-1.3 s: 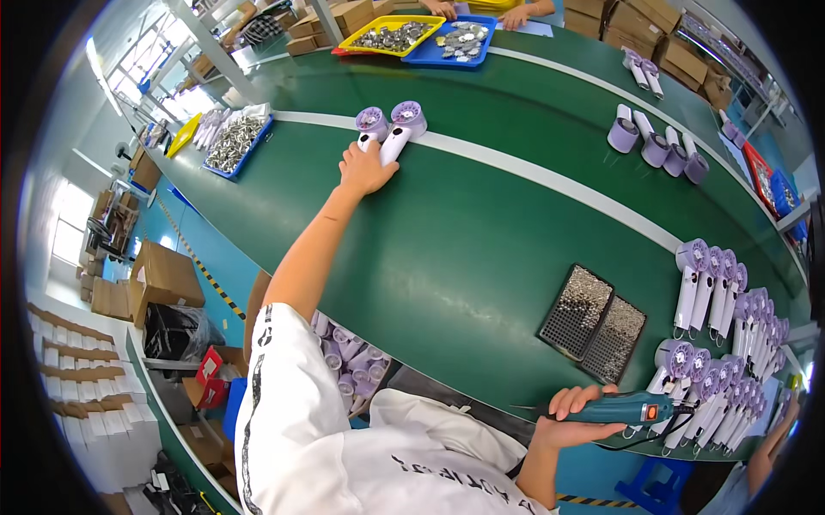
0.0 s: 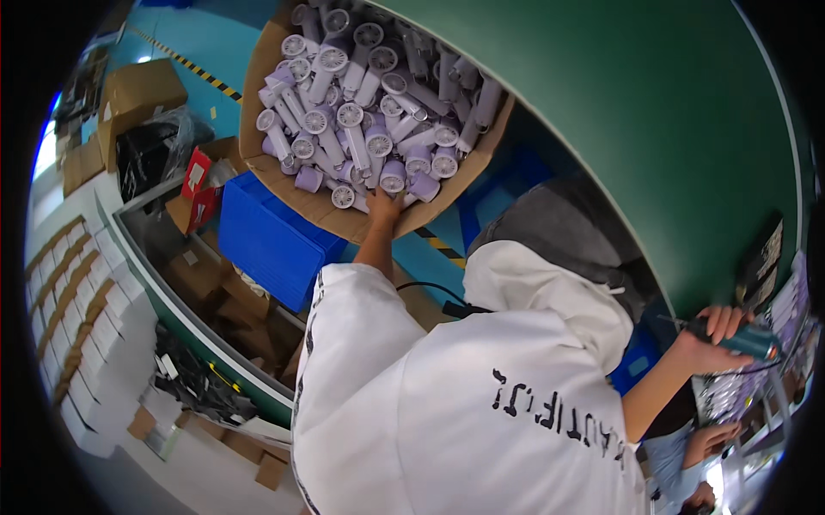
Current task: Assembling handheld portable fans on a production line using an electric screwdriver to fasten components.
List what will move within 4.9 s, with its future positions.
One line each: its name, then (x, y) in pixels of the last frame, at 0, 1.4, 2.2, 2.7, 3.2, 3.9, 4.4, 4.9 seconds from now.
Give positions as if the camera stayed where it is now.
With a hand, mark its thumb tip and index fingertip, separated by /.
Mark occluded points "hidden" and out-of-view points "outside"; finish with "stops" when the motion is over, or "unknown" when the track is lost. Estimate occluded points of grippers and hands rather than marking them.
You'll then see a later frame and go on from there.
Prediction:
teal electric screwdriver: (737, 339) (725, 326) (755, 396) (788, 361) (785, 365) (790, 381) (780, 391) (757, 431)
lilac handheld fan: hidden (576, 119) (744, 157) (722, 132) (740, 173) (753, 200) stops
lilac handheld fan: hidden (605, 191) (732, 196) (727, 203) (732, 216) (755, 232) stops
left hand: (402, 196)/(382, 186) (593, 256)/(586, 165) (704, 229)/(753, 189) (727, 173)/(734, 127) (698, 268)/(734, 226) (728, 292)/(754, 274) (717, 296)/(728, 291) (703, 300)/(739, 286)
right hand: (750, 360)/(745, 316) (728, 346)/(730, 302) (735, 419)/(772, 368) (768, 401)/(805, 336) unknown

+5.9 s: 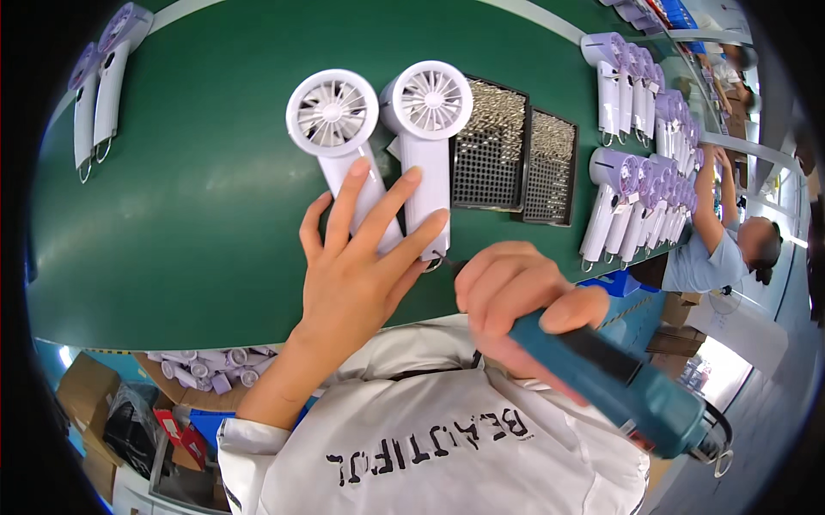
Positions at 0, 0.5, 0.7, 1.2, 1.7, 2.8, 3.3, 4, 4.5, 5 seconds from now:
teal electric screwdriver: (593, 367) (665, 200) (658, 197) (649, 174) (662, 234) (532, 371) (593, 323) (396, 187) (446, 192) (574, 254)
lilac handheld fan: (351, 167) (351, 167) (351, 167) (351, 167) (350, 171) (362, 162) (355, 170) (298, 162) (295, 179) (357, 237)
lilac handheld fan: (427, 154) (427, 154) (427, 154) (427, 154) (427, 154) (427, 154) (427, 154) (405, 148) (391, 166) (437, 190)
right hand: (560, 400)/(542, 327) (695, 276)/(682, 161) (685, 259)/(659, 138) (684, 235)/(645, 124) (680, 312)/(685, 169) (482, 375)/(499, 332) (527, 349)/(488, 285) (378, 247)/(430, 200) (421, 246)/(377, 228) (560, 280)/(533, 230)

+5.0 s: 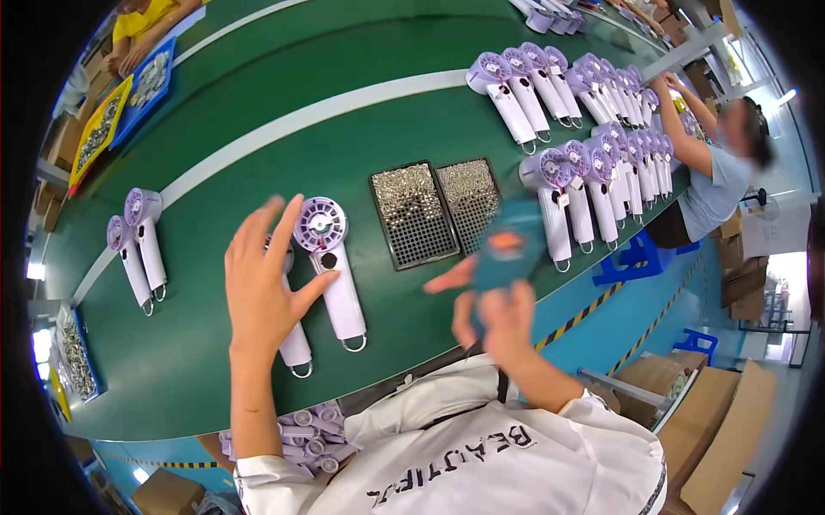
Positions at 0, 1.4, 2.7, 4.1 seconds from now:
teal electric screwdriver: (503, 264) (600, 207) (559, 198) (491, 149)
lilac handheld fan: (331, 267) (331, 267) (331, 267) (383, 264)
left hand: (327, 271)/(302, 204) (392, 290)/(357, 258) (408, 280)/(393, 273) (390, 242)/(381, 223)
right hand: (491, 290)/(465, 261) (675, 241)/(616, 152) (660, 236)/(523, 157) (575, 224)/(407, 135)

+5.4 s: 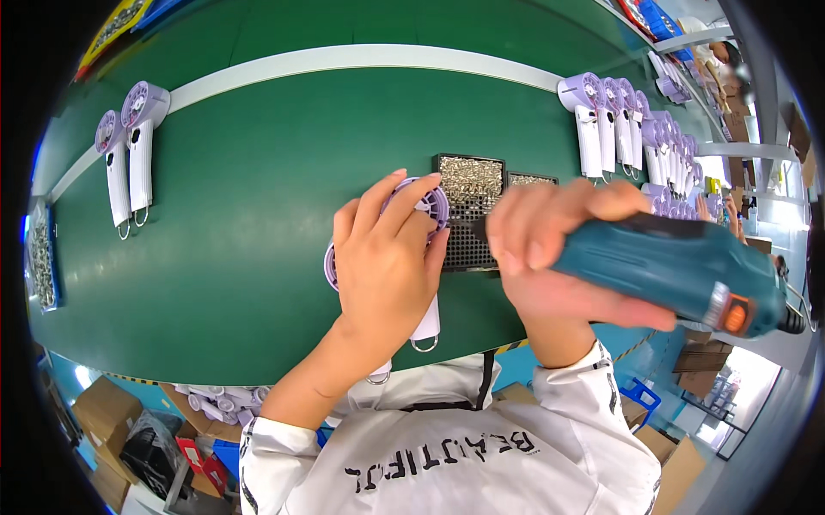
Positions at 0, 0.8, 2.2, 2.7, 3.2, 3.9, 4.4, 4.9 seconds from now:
teal electric screwdriver: (638, 264) (615, 219) (617, 243) (540, 139) (548, 169) (646, 240) (652, 263) (601, 215)
lilac handheld fan: (423, 255) (421, 254) (421, 259) (426, 262) (406, 271) (411, 273) (414, 276) (422, 279)
left hand: (436, 233)/(427, 234) (433, 234)/(425, 232) (407, 255)/(388, 180) (412, 253)/(396, 196) (412, 254)/(399, 196) (402, 260)/(389, 205) (407, 266)/(397, 207) (425, 281)/(434, 260)
right hand: (666, 351)/(613, 206) (657, 302)/(565, 167) (648, 350)/(572, 151) (590, 222)/(436, 109) (538, 256)/(413, 128) (661, 293)/(620, 194) (682, 316)/(662, 221) (675, 240)/(616, 158)

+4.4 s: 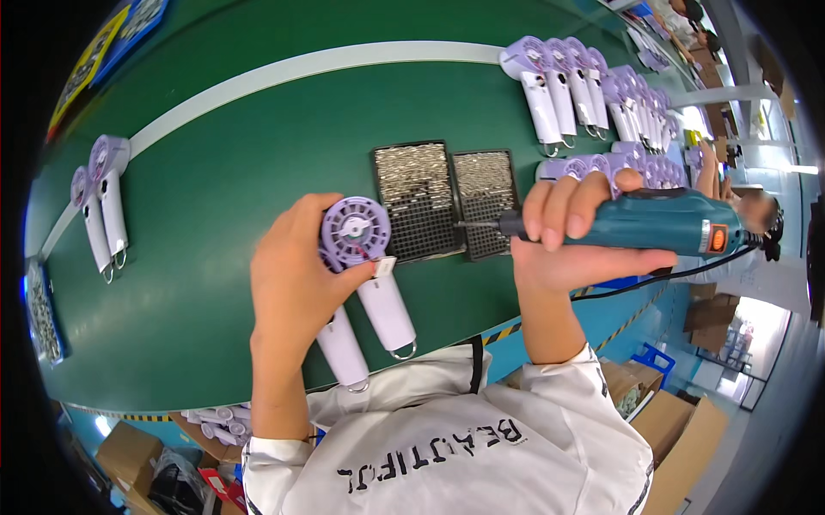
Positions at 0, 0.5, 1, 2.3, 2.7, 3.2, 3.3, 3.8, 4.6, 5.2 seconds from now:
teal electric screwdriver: (625, 223) (544, 177) (577, 220) (495, 274) (465, 261) (435, 231) (430, 237) (622, 218) (628, 229) (591, 276)
lilac handheld fan: (330, 319) (330, 319) (330, 319) (330, 319) (330, 319) (330, 319) (334, 316) (320, 296) (360, 321) (378, 334)
lilac handheld fan: (374, 273) (379, 276) (379, 276) (374, 278) (382, 296) (375, 288) (335, 196) stops
left hand: (364, 264)/(340, 207) (375, 277)/(377, 255) (391, 279)/(373, 270) (360, 263)/(357, 197) (383, 263)/(377, 202) (348, 265)/(350, 213) (342, 254)/(337, 211) (336, 274)/(294, 207) (388, 304)/(348, 270) (428, 329)/(416, 321)
right hand: (671, 279)/(626, 174) (642, 192)/(544, 108) (666, 255)/(560, 154) (589, 372)/(424, 217) (530, 346)/(388, 240) (329, 262)/(323, 235) (382, 269)/(318, 217) (645, 272)/(597, 170) (665, 285)/(629, 185) (646, 294)/(561, 287)

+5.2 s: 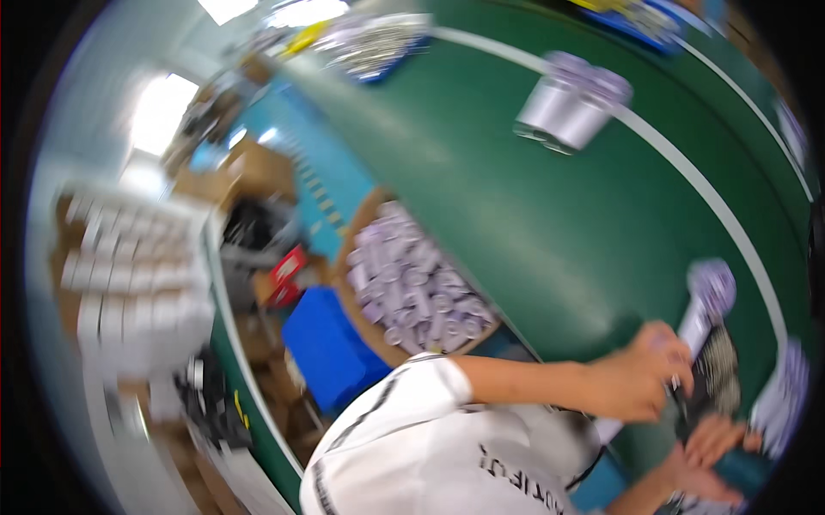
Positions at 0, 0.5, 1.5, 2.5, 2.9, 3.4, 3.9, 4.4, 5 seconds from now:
teal electric screwdriver: (735, 461) (719, 454) (744, 416) (746, 466) (749, 450) (754, 453) hidden (744, 466) (737, 430)
lilac handheld fan: (632, 393) (632, 367) (641, 391) (622, 370) (620, 367) (633, 386) stops
left hand: (646, 420)/(648, 410) (633, 379)/(676, 304) (652, 391)/(680, 340) (646, 369)/(666, 322) (645, 368)/(663, 316) (662, 376)/(680, 366) (667, 409)/(689, 393) (658, 401)/(667, 396) (663, 339)/(672, 334)
right hand: (730, 498)/(732, 449) outside/(744, 417) (713, 469)/(730, 401) unknown

